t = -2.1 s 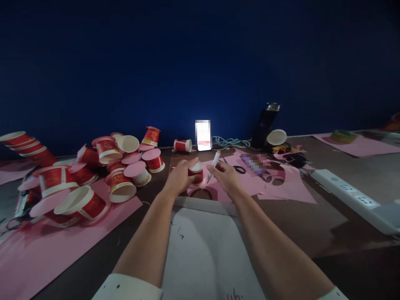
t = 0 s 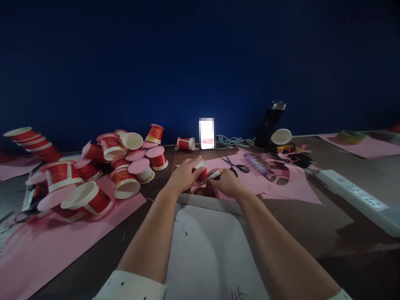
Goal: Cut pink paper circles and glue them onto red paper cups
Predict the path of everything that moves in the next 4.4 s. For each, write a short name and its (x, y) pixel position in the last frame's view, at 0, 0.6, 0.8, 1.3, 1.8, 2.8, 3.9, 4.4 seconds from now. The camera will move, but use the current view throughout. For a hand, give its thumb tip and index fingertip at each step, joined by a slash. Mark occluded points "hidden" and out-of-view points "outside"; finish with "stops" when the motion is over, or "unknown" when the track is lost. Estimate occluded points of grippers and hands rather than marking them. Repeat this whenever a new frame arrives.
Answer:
white marker pen: (213, 176) (210, 179) (212, 178) (219, 174) (222, 170) (224, 167) stops
right hand: (206, 180)/(206, 182) (204, 184)/(203, 184) (207, 183)/(205, 182) (214, 178)/(214, 183) (216, 174)/(218, 180) (218, 169)/(219, 176) (215, 171)/(218, 178) (216, 167)/(217, 173)

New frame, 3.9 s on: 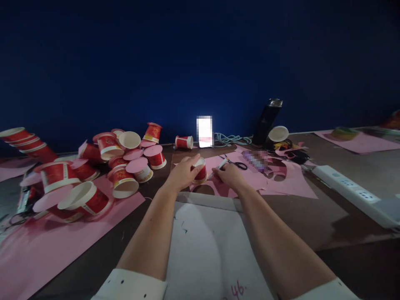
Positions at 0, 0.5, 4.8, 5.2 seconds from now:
red paper cup: (200, 169) (200, 170) (197, 163) (175, 152)
white marker pen: (221, 165) (222, 163) (231, 148) (229, 152)
left hand: (202, 165)/(200, 155) (202, 165)/(200, 155) (194, 157)/(191, 148) (180, 152)/(166, 142)
right hand: (214, 169)/(217, 175) (214, 165)/(215, 171) (227, 141)/(225, 139) (225, 148)/(225, 146)

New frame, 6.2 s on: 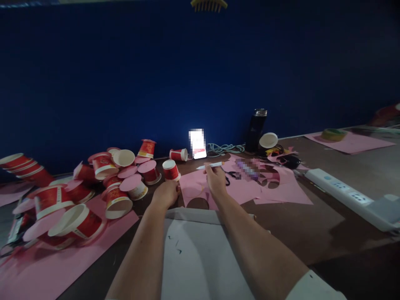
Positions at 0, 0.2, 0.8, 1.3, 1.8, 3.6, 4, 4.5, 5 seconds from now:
white marker pen: (211, 166) (208, 167) (201, 170) (198, 171) (192, 170) (162, 180) (162, 180) (162, 180) hidden
orange marker cap: (180, 185) (181, 183) (184, 178) (186, 178) (182, 179) (160, 191) (160, 191) (160, 191) hidden
black-handled scissors: (231, 175) (231, 175) (231, 175) (231, 175) (231, 175) hidden (232, 155) (224, 154) (224, 154)
pink paper sheet: (204, 185) (204, 185) (204, 185) (204, 185) (204, 185) (204, 185) (213, 185) (215, 185) (212, 186)
left hand: (178, 191)/(178, 193) (180, 184)/(180, 184) (187, 181)/(187, 179) (188, 180)/(188, 179) (181, 179)/(182, 179) (182, 184)/(182, 184) (189, 178)/(191, 176) (205, 176)/(200, 172) (198, 154)/(195, 154)
right hand: (206, 163)/(203, 169) (204, 164)/(203, 173) (196, 168)/(196, 177) (192, 172)/(193, 179) (189, 176)/(190, 176) unknown

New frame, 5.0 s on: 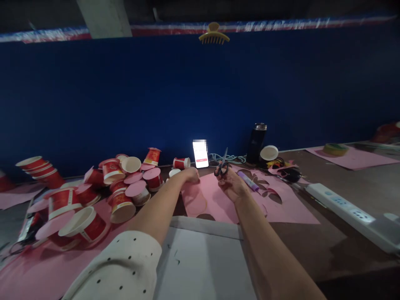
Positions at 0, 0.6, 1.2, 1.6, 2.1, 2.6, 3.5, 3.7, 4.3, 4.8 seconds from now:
black-handled scissors: (223, 167) (223, 164) (210, 175) (204, 185) (203, 182) (204, 184) stops
pink paper sheet: (212, 196) (207, 186) (172, 141) (163, 157) (167, 171) (167, 179) (169, 181) stops
left hand: (201, 164)/(198, 163) (197, 179)/(193, 181) (170, 169)/(170, 165) (166, 173)/(167, 169) (171, 175)/(172, 171) (171, 175)/(173, 170) (171, 174)/(172, 171) (171, 174)/(172, 171) (171, 174)/(172, 172) (172, 175)/(173, 174)
right hand: (222, 168)/(222, 164) (223, 166)/(223, 158) (208, 176)/(205, 174) (203, 187)/(203, 189) (202, 188)/(201, 187) (202, 186)/(200, 186) (202, 188)/(201, 189) (202, 188)/(201, 189) (202, 191)/(199, 186) (206, 191)/(201, 187)

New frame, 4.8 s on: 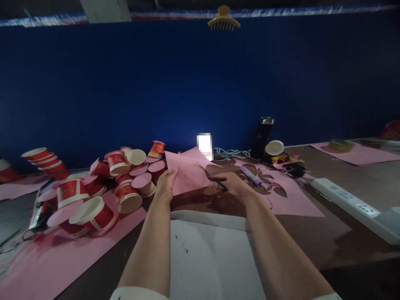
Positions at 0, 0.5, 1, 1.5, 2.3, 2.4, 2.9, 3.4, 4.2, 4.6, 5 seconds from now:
black-handled scissors: (212, 178) (213, 178) (213, 178) (214, 180) (214, 181) (213, 181) (217, 184) (218, 176) (203, 178) stops
pink paper sheet: (189, 170) (190, 171) (190, 172) (190, 170) (191, 172) (191, 172) (191, 174) (189, 162) (191, 155) stops
left hand: (179, 168)/(179, 167) (180, 169)/(181, 169) (181, 169)/(181, 170) (181, 170)/(181, 171) (181, 171)/(182, 171) (182, 171)/(182, 171) (182, 171)/(182, 172) (162, 161)/(174, 162) (190, 168)/(192, 169) (189, 170)/(188, 170) (191, 171)/(189, 171)
right hand: (212, 183)/(207, 179) (210, 183)/(207, 182) (210, 183)/(207, 181) (210, 185)/(208, 183) (212, 188)/(209, 186) (212, 189)/(209, 186) (214, 191)/(211, 191) (212, 175)/(210, 174) (196, 180)/(195, 175) stops

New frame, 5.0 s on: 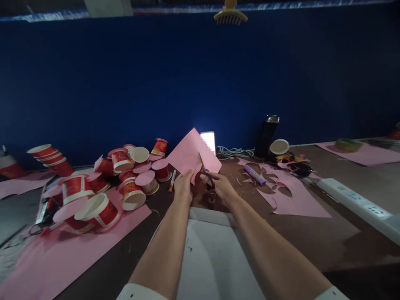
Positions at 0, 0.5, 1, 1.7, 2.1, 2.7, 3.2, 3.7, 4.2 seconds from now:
black-handled scissors: (206, 173) (206, 173) (205, 174) (204, 179) (205, 181) (207, 183) (212, 185) (206, 179) (207, 178)
pink paper sheet: (193, 154) (193, 155) (192, 155) (191, 157) (193, 158) (196, 159) (196, 160) (200, 160) (200, 160)
left hand: (195, 169)/(193, 169) (194, 168)/(192, 169) (193, 168)/(191, 168) (189, 167)/(187, 168) (189, 167)/(185, 167) (189, 166)/(185, 166) (190, 167)/(186, 169) (192, 167)/(189, 166) (193, 167)/(189, 166)
right hand: (201, 177)/(200, 173) (201, 177)/(200, 172) (202, 177)/(200, 173) (198, 181)/(197, 180) (200, 179)/(199, 185) (203, 180)/(202, 185) (208, 184)/(208, 178) (202, 182)/(203, 183) (203, 178)/(205, 185)

